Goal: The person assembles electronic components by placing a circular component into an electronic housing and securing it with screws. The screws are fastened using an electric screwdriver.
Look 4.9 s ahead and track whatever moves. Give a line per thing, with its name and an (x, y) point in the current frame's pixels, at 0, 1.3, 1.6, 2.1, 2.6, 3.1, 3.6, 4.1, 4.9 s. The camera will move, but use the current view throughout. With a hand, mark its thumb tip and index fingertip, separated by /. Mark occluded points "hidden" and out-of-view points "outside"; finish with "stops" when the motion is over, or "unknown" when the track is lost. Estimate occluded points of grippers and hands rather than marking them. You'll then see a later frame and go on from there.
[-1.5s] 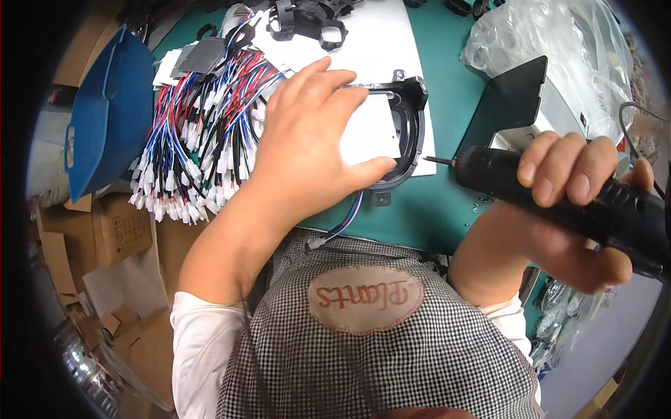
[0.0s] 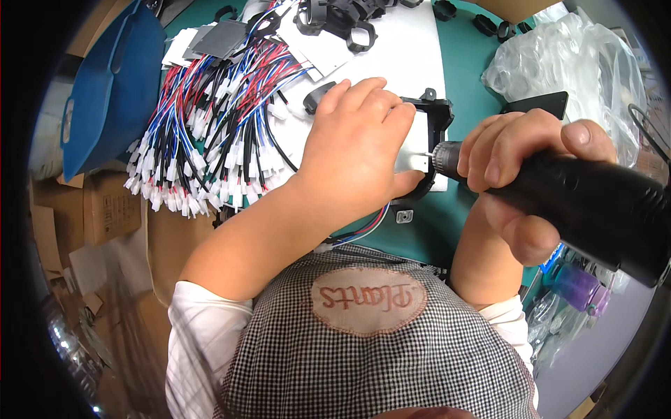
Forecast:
black electric screwdriver: (566, 199) (573, 205) (589, 253) (587, 261) (580, 261) (548, 230) (529, 220) (518, 199) (588, 233)
black plastic housing: (409, 147) (410, 146) (405, 150) (421, 161) (420, 162) (422, 162) (428, 159) (426, 156) (217, 262)
white circuit board with wires: (411, 141) (406, 140) (400, 140) (416, 153) (420, 152) (422, 151) (425, 147) (423, 145) (203, 239)
left hand: (406, 168)/(410, 112) (399, 169)/(406, 107) (390, 167)/(404, 106) (401, 173)/(426, 121) (400, 181)/(419, 112) (398, 182)/(408, 120) (402, 182)/(404, 119) (407, 184)/(412, 118) (195, 268)/(200, 230)
right hand: (526, 260)/(586, 99) (574, 241)/(601, 133) (602, 331)/(647, 245) (604, 313)/(630, 252) (597, 331)/(637, 251) (577, 338)/(643, 192) (497, 325)/(580, 134) (512, 287)/(565, 109) (623, 285)/(639, 219)

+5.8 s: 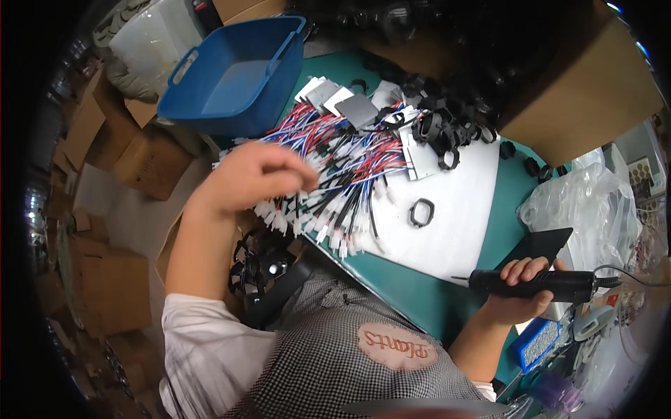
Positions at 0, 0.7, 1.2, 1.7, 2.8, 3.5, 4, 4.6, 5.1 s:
black electric screwdriver: (535, 284) (535, 280) (554, 296) (569, 321) (566, 321) (568, 313) (556, 305) stops
black plastic housing: hidden hidden (480, 140) (440, 235) (459, 239) stops
clear plastic lens: hidden hidden hidden hidden hidden (492, 225) (456, 238) stops
black plastic ring: hidden hidden hidden hidden hidden (528, 161) (528, 161) (470, 170) (451, 153)
left hand: (298, 185)/(307, 179) (439, 77)/(433, 63) (452, 147)/(467, 148) (417, 245)/(433, 244) (593, 225)/(597, 219) (493, 217)/(492, 209) (451, 234)/(455, 230) (446, 172)/(456, 160) (439, 165)/(426, 158)
right hand: (550, 303)/(562, 257) (526, 297)/(542, 258) (553, 323)/(567, 269) (559, 355)/(580, 300) (545, 339)/(576, 292) (567, 335)/(584, 282) (562, 338)/(582, 277) (561, 336)/(582, 278) (561, 330)/(579, 275)

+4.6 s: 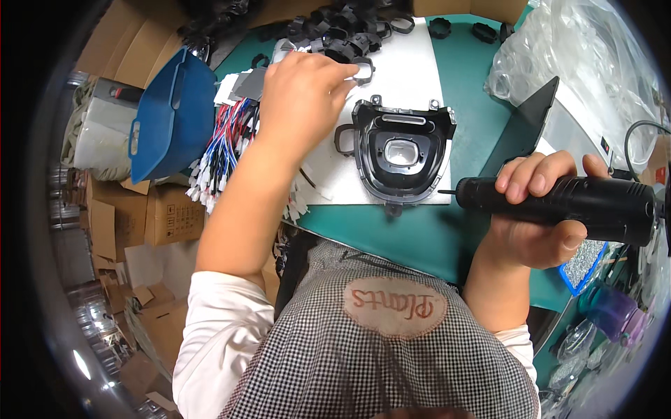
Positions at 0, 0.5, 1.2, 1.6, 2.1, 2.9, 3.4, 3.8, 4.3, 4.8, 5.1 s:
black electric screwdriver: (558, 202) (556, 200) (549, 200) (542, 194) (543, 200) (544, 195) (567, 225) (602, 300) (599, 293) (583, 260) (546, 230)
black plastic ring: (361, 71) (345, 67) (401, 152) (402, 152) (401, 151) (401, 151) (401, 151) (401, 151) (401, 151) (401, 151) hidden
white circuit board with wires: (250, 85) (250, 85) (250, 85) (250, 85) (256, 84) (263, 82) (183, 57) (205, 79) (253, 127) (363, 159) (396, 149)
left hand: (349, 89)/(351, 71) (349, 85)/(334, 86) (383, 168)/(386, 157) (382, 165)/(385, 158) (293, 106)/(294, 79) (258, 100)/(266, 55) (199, 70)/(169, 39) unknown
right hand: (579, 265)/(595, 146) (574, 255)/(589, 143) (582, 272)/(592, 144) (580, 255)/(587, 138) (579, 251)/(588, 143) (569, 228)/(582, 138) (594, 276)/(618, 175) unknown

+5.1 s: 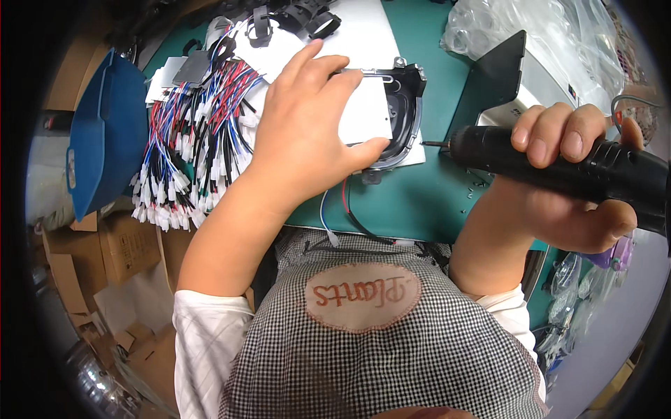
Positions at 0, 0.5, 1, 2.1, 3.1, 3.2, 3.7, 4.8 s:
black electric screwdriver: (561, 168) (534, 116) (510, 86) (601, 196) (581, 207) (580, 206) (572, 194) (443, 100)
black plastic housing: (380, 118) (380, 118) (380, 118) (380, 118) (380, 118) (380, 118) (380, 118) (388, 135)
white circuit board with wires: (364, 110) (377, 105) (380, 107) (383, 122) stops
left hand: (366, 138)/(360, 77) (378, 131)/(370, 76) (378, 131)/(376, 76) (380, 152)/(384, 96) (426, 180)/(426, 186) (425, 179)/(425, 186) (413, 170)/(413, 194) (371, 155)/(364, 96)
right hand: (624, 255)/(638, 120) (604, 186)/(588, 59) (512, 131)/outside (630, 224)/(631, 156) (627, 292)/(655, 180) (626, 293)/(654, 180) (636, 284)/(656, 160) (512, 211)/outside

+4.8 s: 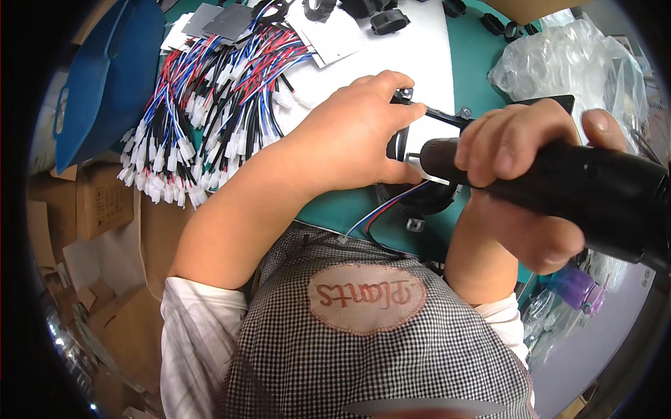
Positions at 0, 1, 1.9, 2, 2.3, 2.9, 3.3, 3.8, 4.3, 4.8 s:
black electric screwdriver: (556, 186) (542, 213) (568, 227) (570, 223) (551, 208) (555, 199) (554, 200) (578, 233) (597, 263) (588, 254)
black plastic housing: (430, 155) (433, 156) (226, 236) (226, 236) hidden hidden hidden hidden hidden hidden
black plastic housing: hidden hidden hidden hidden hidden outside outside (405, 124) (422, 150) (426, 145)
left hand: (410, 171)/(418, 110) (417, 179)/(429, 108) (223, 243)/(212, 230) (224, 239)/(216, 225) (211, 227)/(225, 204) outside unknown
right hand: (574, 281)/(610, 99) (530, 260)/(570, 126) (609, 278)/(624, 195) (608, 274)/(621, 190) (573, 241)/(586, 169) (536, 227)/(559, 162) (534, 232)/(549, 168) (584, 283)/(599, 198) (581, 304)/(603, 226) (562, 289)/(597, 226)

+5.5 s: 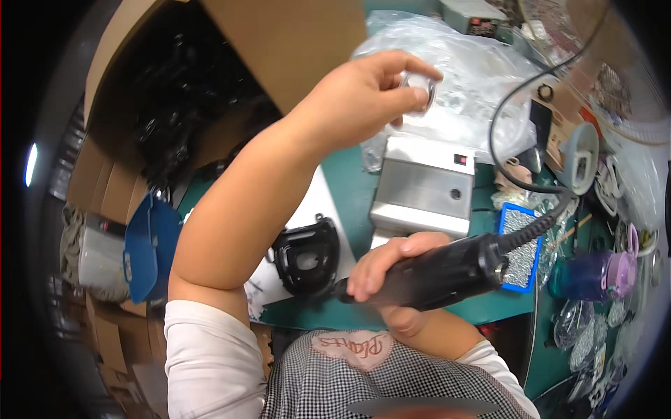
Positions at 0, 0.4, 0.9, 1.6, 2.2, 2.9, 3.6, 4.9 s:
black electric screwdriver: (425, 277) (393, 280) (378, 271) (376, 270) (370, 266) (375, 263) (372, 263) (381, 263)
clear plastic lens: (417, 92) (302, 202) (308, 260) stops
black plastic ring: hidden hidden (266, 193) (266, 193) (266, 193) (269, 189) (295, 262) (291, 265)
left hand: (425, 100)/(423, 88) (302, 200)/(303, 193) (298, 257)/(291, 257) (305, 269)/(302, 254) (321, 291)/(317, 263) (276, 209)/(273, 193) (292, 274)/(291, 267) (208, 231)/(203, 199)
right hand: (391, 335)/(407, 242) (402, 319)/(403, 222) (404, 319)/(403, 205) (404, 317)/(392, 208) (397, 318)/(387, 208) (390, 302)/(398, 204) (390, 307)/(393, 202) (403, 293)/(402, 200)

